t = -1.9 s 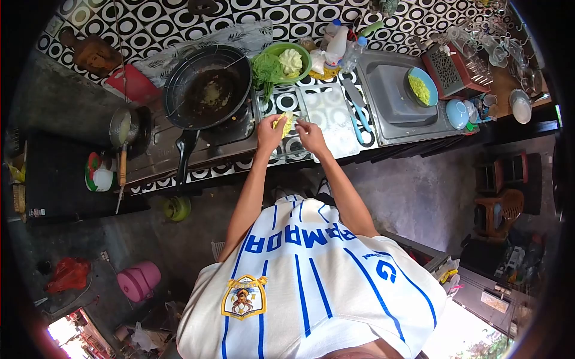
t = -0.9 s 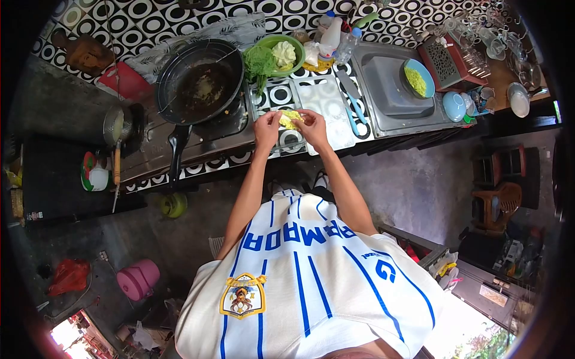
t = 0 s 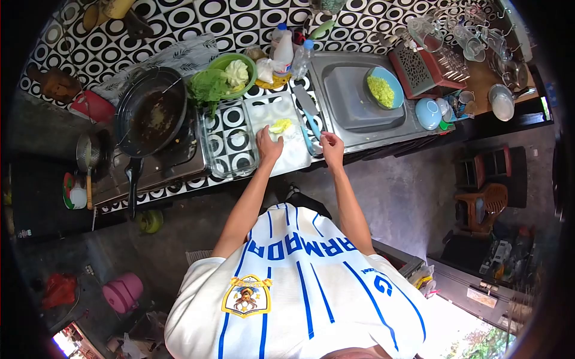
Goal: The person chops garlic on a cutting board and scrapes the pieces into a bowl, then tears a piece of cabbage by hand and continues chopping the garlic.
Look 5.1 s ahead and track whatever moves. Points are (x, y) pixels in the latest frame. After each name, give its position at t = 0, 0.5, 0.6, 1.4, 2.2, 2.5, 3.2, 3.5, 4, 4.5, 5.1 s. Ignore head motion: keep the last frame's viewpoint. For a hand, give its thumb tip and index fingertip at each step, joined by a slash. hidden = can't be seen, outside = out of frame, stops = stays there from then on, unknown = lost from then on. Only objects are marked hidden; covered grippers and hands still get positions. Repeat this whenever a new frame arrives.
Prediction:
large knife with blue handle: (310, 112) (311, 109) (311, 110) (298, 138) (299, 137) (292, 133) (297, 139) (294, 133) stops
left hand: (278, 137)/(269, 126) (288, 144)/(282, 133) (287, 144)/(283, 134) (288, 140)/(287, 132) (286, 144)/(289, 134) stops
right hand: (321, 137)/(321, 134) (314, 130)/(317, 119) (315, 129)/(319, 115) (307, 149)/(308, 152) (308, 151)/(308, 142) (301, 150)/(299, 132) (306, 159)/(303, 141) (303, 150)/(300, 134) (302, 148)/(298, 132) (304, 154)/(300, 137) (300, 151)/(297, 134)

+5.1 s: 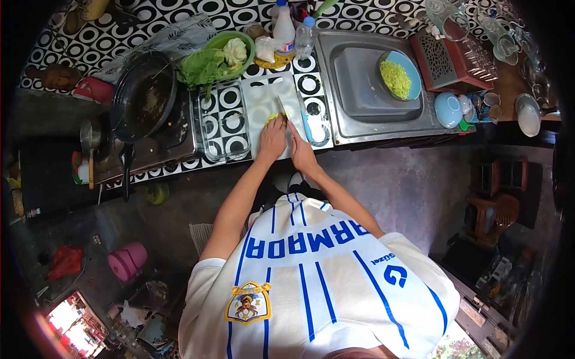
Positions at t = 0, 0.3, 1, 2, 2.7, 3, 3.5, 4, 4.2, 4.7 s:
large knife with blue handle: (287, 118) (289, 125) (288, 117) (282, 123) (283, 119) (282, 127) (277, 116) (276, 106) (279, 112) (278, 127)
left hand: (282, 133)/(283, 121) (282, 132)/(283, 120) (281, 133)/(281, 117) (279, 133)/(278, 124) (276, 136)/(279, 120) (276, 137)/(279, 125) (277, 136)/(278, 125) (272, 134)/(274, 120) (271, 135)/(274, 121) (268, 139)/(276, 126)
right hand: (294, 139)/(292, 121) (296, 147)/(294, 128) (295, 137)/(294, 119) (287, 142)/(286, 123) (288, 138)/(288, 120) (288, 148)/(287, 131) (280, 135)/(281, 117) (281, 121)/(281, 104) (286, 132)/(285, 116) (285, 147)/(283, 130)

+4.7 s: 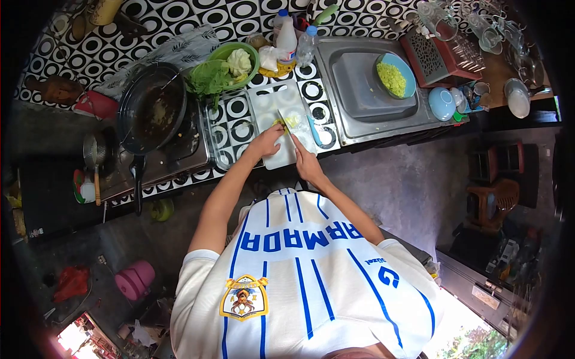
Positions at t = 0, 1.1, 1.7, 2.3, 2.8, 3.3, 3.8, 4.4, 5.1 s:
large knife with blue handle: (289, 132) (283, 120) (294, 136) (287, 140) (287, 140) (285, 130) (284, 137) (278, 126) (284, 118)
right hand: (297, 151)/(294, 134) (289, 137)/(287, 121) (302, 156)/(299, 139) (294, 156)/(291, 140) (295, 159)/(292, 142) (293, 148)/(290, 132) (293, 155)/(290, 138) (285, 143)/(283, 128) (291, 134)/(288, 120)

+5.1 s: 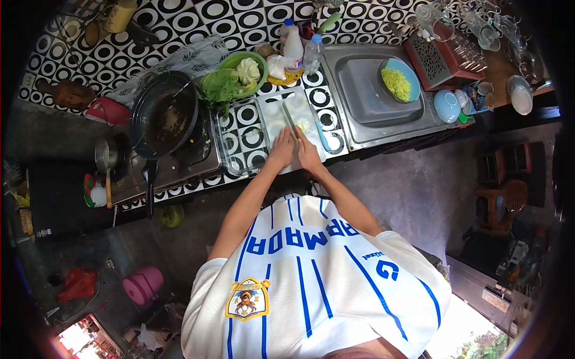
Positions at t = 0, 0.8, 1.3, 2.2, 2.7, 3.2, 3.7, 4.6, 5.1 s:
large knife with blue handle: (293, 125) (293, 140) (289, 134) (289, 136) (287, 139) (289, 136) (315, 132) (315, 138) (310, 130)
left hand: (287, 151)/(289, 133) (284, 152)/(284, 136) (283, 153)/(284, 138) (285, 153)/(283, 137) (283, 152)/(282, 141) (284, 153)/(283, 140) (281, 136)/(283, 130) (290, 138)/(290, 124) (285, 141)/(286, 138)
right hand: (299, 140)/(297, 126) (303, 157)/(298, 143) (298, 149)/(293, 135) (299, 153)/(295, 139) (295, 154)/(291, 139) (298, 153)/(294, 139) (322, 150)/(319, 135) (328, 144)/(328, 139) (323, 129)/(320, 126)

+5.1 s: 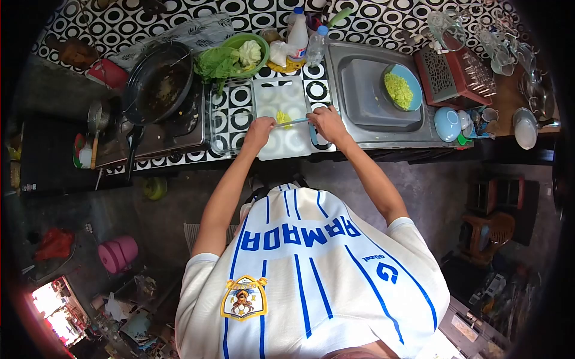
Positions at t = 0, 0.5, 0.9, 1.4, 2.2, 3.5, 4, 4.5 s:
right hand: (312, 121)/(310, 118) (309, 124)/(311, 122) (306, 124)/(310, 123) (307, 122)/(310, 119) (303, 123)/(307, 121) stops

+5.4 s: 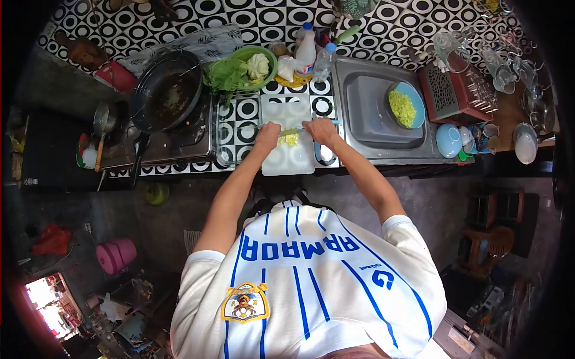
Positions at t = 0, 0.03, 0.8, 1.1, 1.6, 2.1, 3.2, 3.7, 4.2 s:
left hand: (277, 136)/(276, 133) (276, 136)/(276, 133) (274, 134)/(277, 132) (273, 135)/(275, 133) (274, 132)/(276, 131) (273, 132)/(275, 131) (279, 123)/(280, 121) (277, 128)/(282, 125) (275, 133)/(275, 120)
right hand: (306, 129)/(307, 127) (305, 128)/(306, 126) (306, 127)/(302, 123) (304, 131)/(306, 127) (304, 132)/(304, 128) (302, 128)/(304, 124) (307, 134)/(309, 130) (312, 145)/(313, 142) (314, 141)/(316, 138)

